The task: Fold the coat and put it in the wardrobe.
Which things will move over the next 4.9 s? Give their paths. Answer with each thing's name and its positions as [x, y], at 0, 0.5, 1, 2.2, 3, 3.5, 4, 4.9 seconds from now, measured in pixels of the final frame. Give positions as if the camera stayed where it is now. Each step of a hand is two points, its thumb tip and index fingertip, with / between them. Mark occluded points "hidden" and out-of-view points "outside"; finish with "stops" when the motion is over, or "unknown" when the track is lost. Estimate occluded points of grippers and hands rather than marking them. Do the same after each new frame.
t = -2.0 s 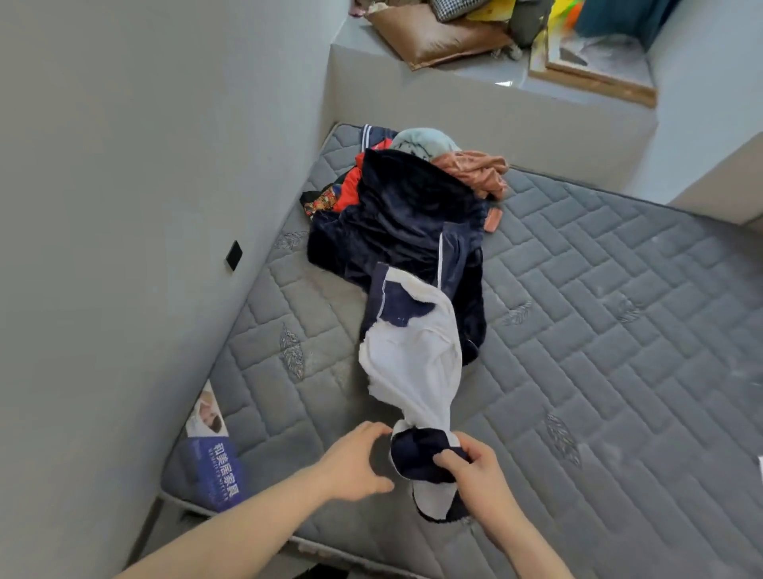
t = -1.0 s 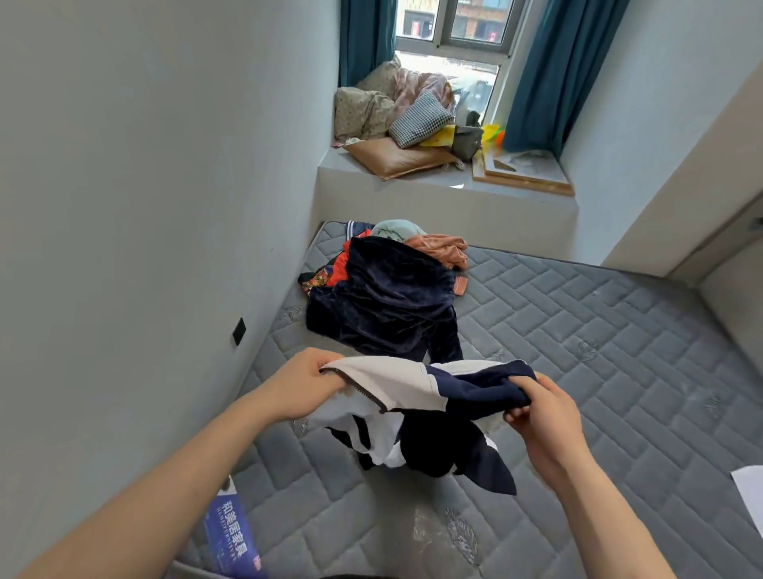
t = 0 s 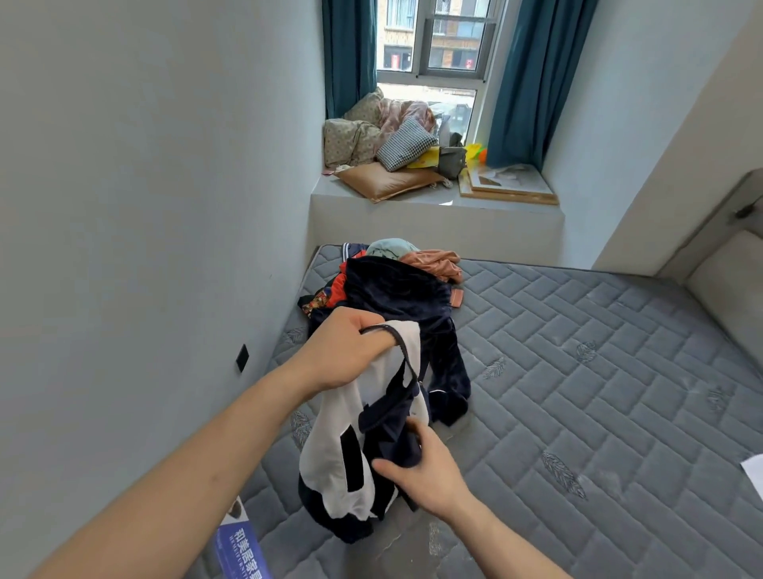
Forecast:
white and navy track jacket: [361, 430] [358, 420] [407, 465] [408, 435] [401, 495] [413, 548] outside [490, 340]
left hand: [405, 329]/[372, 353] [408, 295]/[361, 323] [397, 413]/[393, 367] [341, 363]/[341, 355] [298, 505]/[331, 481] [323, 524]/[310, 547] outside [385, 188]/[347, 230]
right hand: [375, 463]/[391, 426] [382, 430]/[379, 405] [445, 368]/[449, 377] [503, 398]/[525, 408] [498, 548]/[522, 564] outside outside [677, 275]/[666, 283]

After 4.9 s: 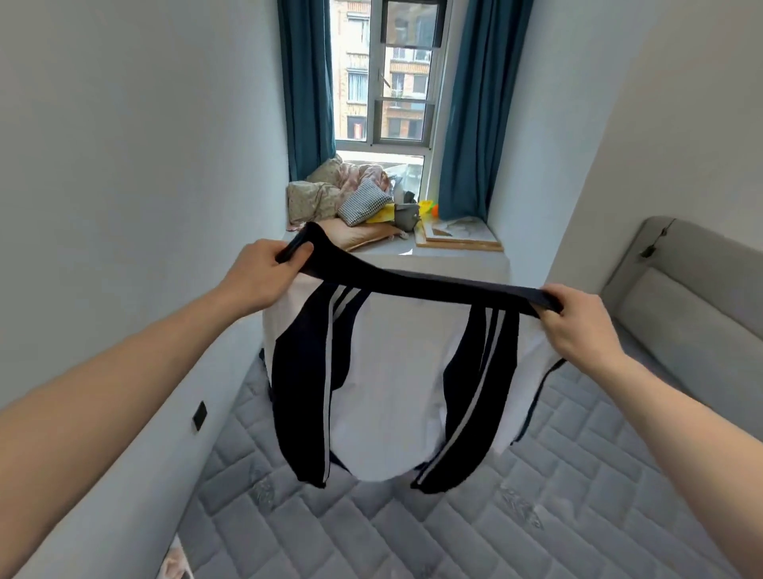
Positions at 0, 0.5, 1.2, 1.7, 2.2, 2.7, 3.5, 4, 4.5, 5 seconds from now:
white and navy track jacket: [399, 364] [404, 420] [389, 542] [388, 531] [406, 518] [457, 521] [493, 469] [509, 468] [536, 544] [449, 536]
left hand: [309, 247]/[279, 281] [303, 448]/[270, 468] outside outside [304, 568]/[315, 566] [436, 377]/[430, 392] [417, 528]/[420, 474] [377, 416]/[377, 432] [388, 391]/[353, 404] [355, 421]/[336, 431]
right hand: [535, 304]/[530, 311] [520, 472]/[531, 480] outside outside outside [540, 551]/[515, 522] [501, 348]/[497, 362] [632, 408]/[607, 384] [750, 455]/[712, 464] [555, 429]/[574, 455]

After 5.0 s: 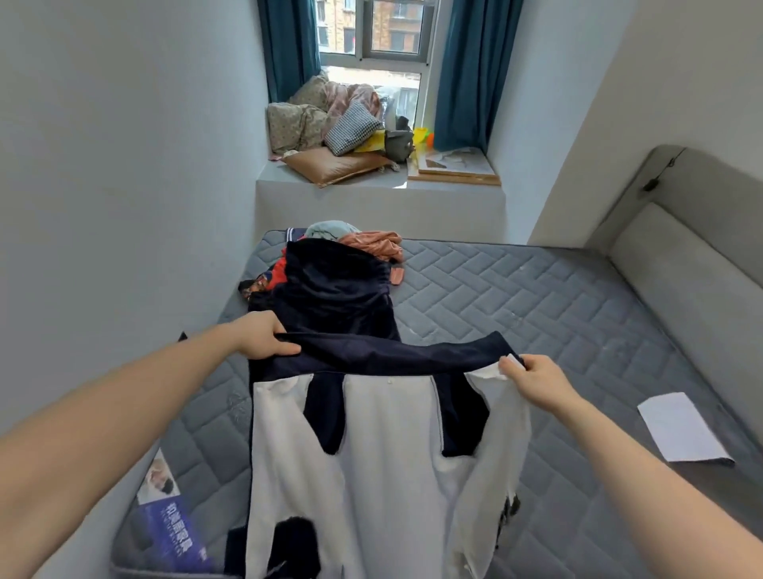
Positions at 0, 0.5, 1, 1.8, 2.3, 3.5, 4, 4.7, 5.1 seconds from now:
white and navy track jacket: [384, 454] [362, 404] [362, 449] [386, 427] [402, 449] [403, 422] [416, 440] [410, 430] [398, 449]
left hand: [300, 348]/[277, 357] [311, 314]/[303, 321] [277, 486]/[259, 480] [406, 451]/[416, 424] [419, 483]/[420, 467] [389, 346]/[384, 348] [402, 401]/[395, 395] [439, 405]/[410, 385] [406, 426]/[405, 422]
right hand: [503, 358]/[518, 383] [447, 339]/[448, 347] [414, 483]/[428, 472] [451, 510]/[445, 505] [475, 493]/[472, 481] [436, 419]/[445, 430] [456, 455]/[471, 459] [398, 468]/[398, 458] [420, 493]/[417, 489]

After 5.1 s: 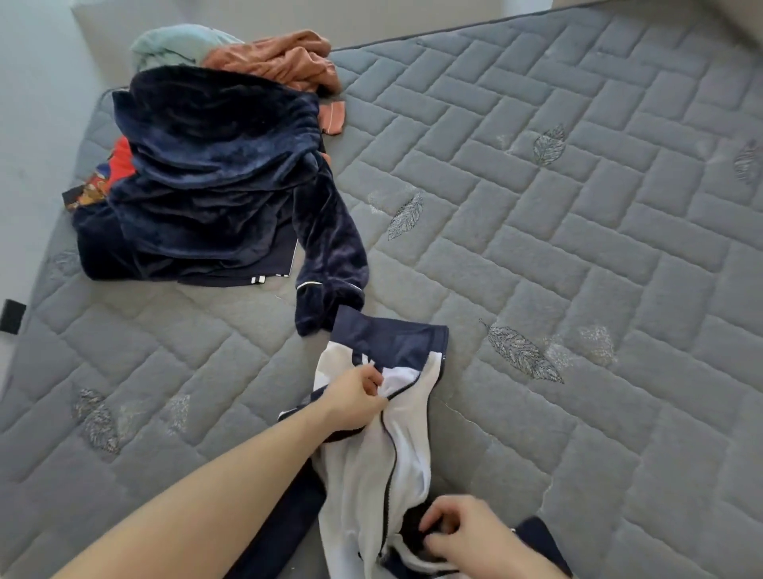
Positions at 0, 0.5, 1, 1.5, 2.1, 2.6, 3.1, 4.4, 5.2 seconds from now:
white and navy track jacket: [372, 454] [367, 448] [363, 422] [356, 411] [348, 385] [379, 513] hidden hidden hidden
left hand: [384, 398]/[380, 392] [342, 366]/[340, 368] [301, 324]/[286, 329] [288, 287]/[288, 305] [292, 274]/[297, 282] [300, 386]/[298, 401] unknown
right hand: [426, 546]/[420, 533] [397, 458]/[406, 433] [421, 369]/[449, 343] [379, 312]/[386, 302] [445, 277]/[451, 270] [457, 414]/[450, 411] outside unknown

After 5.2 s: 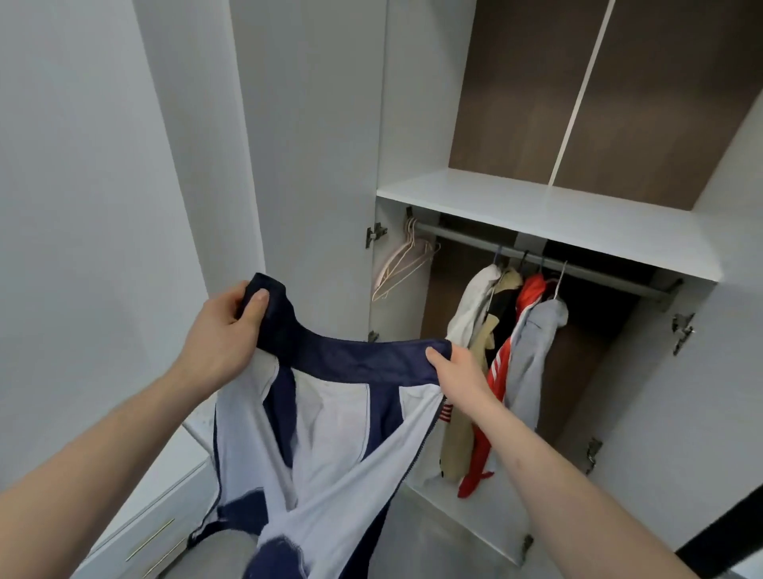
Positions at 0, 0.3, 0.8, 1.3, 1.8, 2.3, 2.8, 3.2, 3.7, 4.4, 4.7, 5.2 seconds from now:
white and navy track jacket: [322, 442] [320, 382] [358, 305] [345, 285] [333, 284] [324, 321] [275, 422] [226, 530] outside outside outside outside
thin peach wire hanger: hidden [407, 262] [407, 262] [403, 257] [405, 256] [426, 264] [369, 372] [326, 370] [275, 360] [158, 385] [121, 461] [154, 430]
left hand: [261, 292]/[266, 315] [291, 252]/[288, 272] [317, 234]/[321, 248] [331, 237]/[329, 253] [321, 236]/[313, 255] [296, 261]/[294, 277] [275, 314]/[273, 334] [199, 374]/[189, 396] [82, 507]/[94, 542] outside outside outside
right hand: [428, 347]/[420, 349] [423, 347]/[419, 353] [409, 314]/[414, 318] [386, 271]/[387, 276] [393, 273]/[391, 275] [404, 291]/[402, 286] [336, 422]/[343, 404] [312, 443]/[339, 441] [279, 506]/[324, 491] [253, 432]/[290, 435] [266, 423]/[264, 452] [281, 407]/[291, 435]

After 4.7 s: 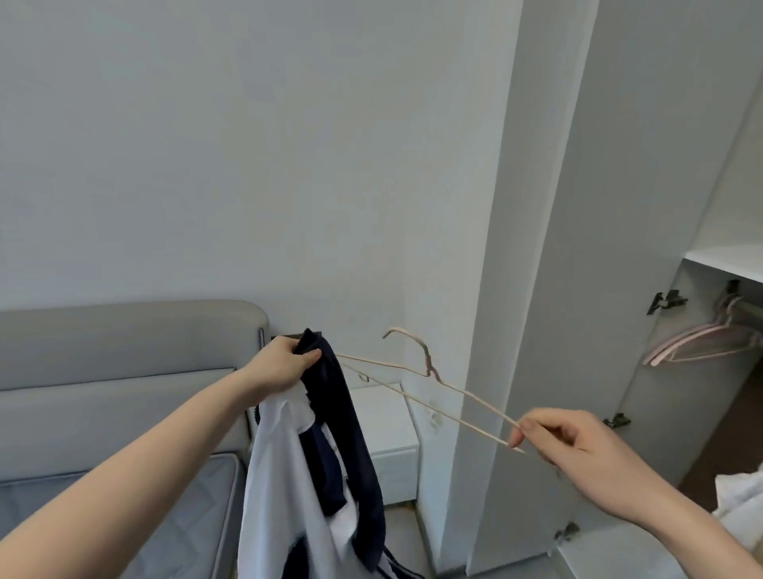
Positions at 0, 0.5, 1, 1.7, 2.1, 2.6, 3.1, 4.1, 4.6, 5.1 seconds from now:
white and navy track jacket: [310, 466] [283, 436] [329, 420] [401, 362] [386, 380] [363, 385] [399, 390] [560, 429] [740, 551] outside
thin peach wire hanger: [427, 392] [449, 381] [401, 398] [483, 332] [473, 337] [494, 340] [456, 328] [620, 310] outside outside
left hand: [320, 351]/[319, 369] [300, 315]/[297, 331] [353, 287]/[353, 309] [395, 391]/[407, 380] [407, 282]/[374, 282] [398, 266]/[371, 257] [366, 282]/[325, 281] [532, 308]/[495, 318] [709, 403]/[709, 372] outside
right hand: [525, 418]/[512, 443] [542, 412]/[537, 443] [468, 417]/[469, 446] [522, 374]/[538, 422] [515, 381]/[520, 423] [426, 463]/[433, 437] [569, 310]/[559, 310] [691, 383]/[742, 433] outside outside

